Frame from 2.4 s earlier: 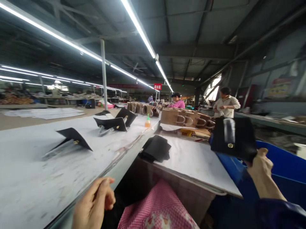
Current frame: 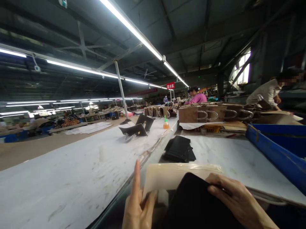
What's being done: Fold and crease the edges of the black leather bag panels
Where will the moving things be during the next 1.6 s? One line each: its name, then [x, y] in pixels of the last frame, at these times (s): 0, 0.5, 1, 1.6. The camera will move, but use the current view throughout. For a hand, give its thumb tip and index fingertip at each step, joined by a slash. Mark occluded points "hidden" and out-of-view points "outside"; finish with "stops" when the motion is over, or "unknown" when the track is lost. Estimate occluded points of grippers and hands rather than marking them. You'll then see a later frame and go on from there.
plain black leather panel: [198, 205] [196, 222] stops
black flap with cream backing, clasp and handle: [167, 179] [190, 186] [188, 187] [188, 188]
left hand: [152, 183]/[136, 162] [173, 193]/[171, 189] [183, 201]/[182, 183] [184, 206]/[183, 184]
right hand: [206, 185]/[207, 191] [199, 195]/[196, 195] [201, 203]/[190, 193] [200, 200]/[188, 191]

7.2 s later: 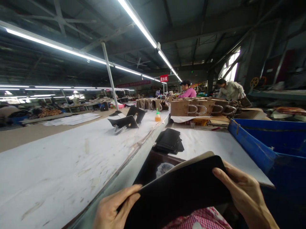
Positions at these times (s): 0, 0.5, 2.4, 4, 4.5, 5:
plain black leather panel: [179, 192] [184, 202] [195, 209] [201, 217] [210, 228] [189, 219]
black flap with cream backing, clasp and handle: [191, 161] [187, 174] [188, 182] [189, 191] [178, 193] [208, 219]
left hand: [141, 195]/[147, 188] [163, 192]/[168, 196] [180, 189]/[184, 189] [187, 197]/[187, 208] [202, 219]/[201, 221] [191, 203]/[211, 214]
right hand: [211, 168]/[206, 168] [199, 179]/[206, 191] [194, 182]/[199, 193] [190, 191]/[201, 201] [199, 192]/[206, 210] [189, 191]/[183, 189]

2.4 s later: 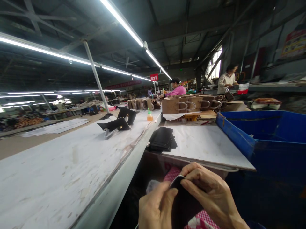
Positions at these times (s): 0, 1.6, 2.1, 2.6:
plain black leather panel: [184, 205] [189, 212] [198, 221] [176, 217]
black flap with cream backing, clasp and handle: [177, 179] [178, 188] [168, 192] [193, 213]
left hand: [170, 187]/[175, 186] [176, 194]/[178, 204] [190, 213]/[191, 215] [176, 201]/[195, 208]
right hand: [182, 178]/[187, 188] [179, 188]/[190, 196] [185, 188]/[194, 204] [176, 188]/[172, 187]

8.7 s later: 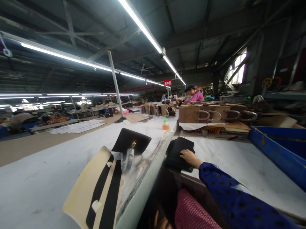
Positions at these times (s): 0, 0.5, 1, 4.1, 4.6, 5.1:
black flap with cream backing, clasp and handle: [97, 190] [97, 190] [97, 190] [230, 204] [248, 208] [185, 224]
plain black leather panel: [182, 150] [186, 151] [181, 202] outside outside outside
right hand: [179, 157]/[180, 155] [185, 153]/[188, 154] [173, 224]/outside outside outside outside

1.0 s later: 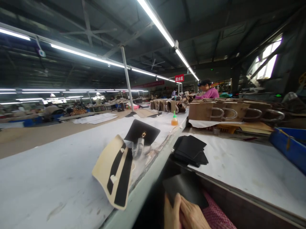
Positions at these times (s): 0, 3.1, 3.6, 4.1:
black flap with cream backing, clasp and handle: [115, 170] [234, 193] [253, 198] [188, 206]
plain black leather panel: [185, 190] outside outside outside
right hand: [177, 205]/[175, 213] outside outside/[209, 227] outside/[203, 220]

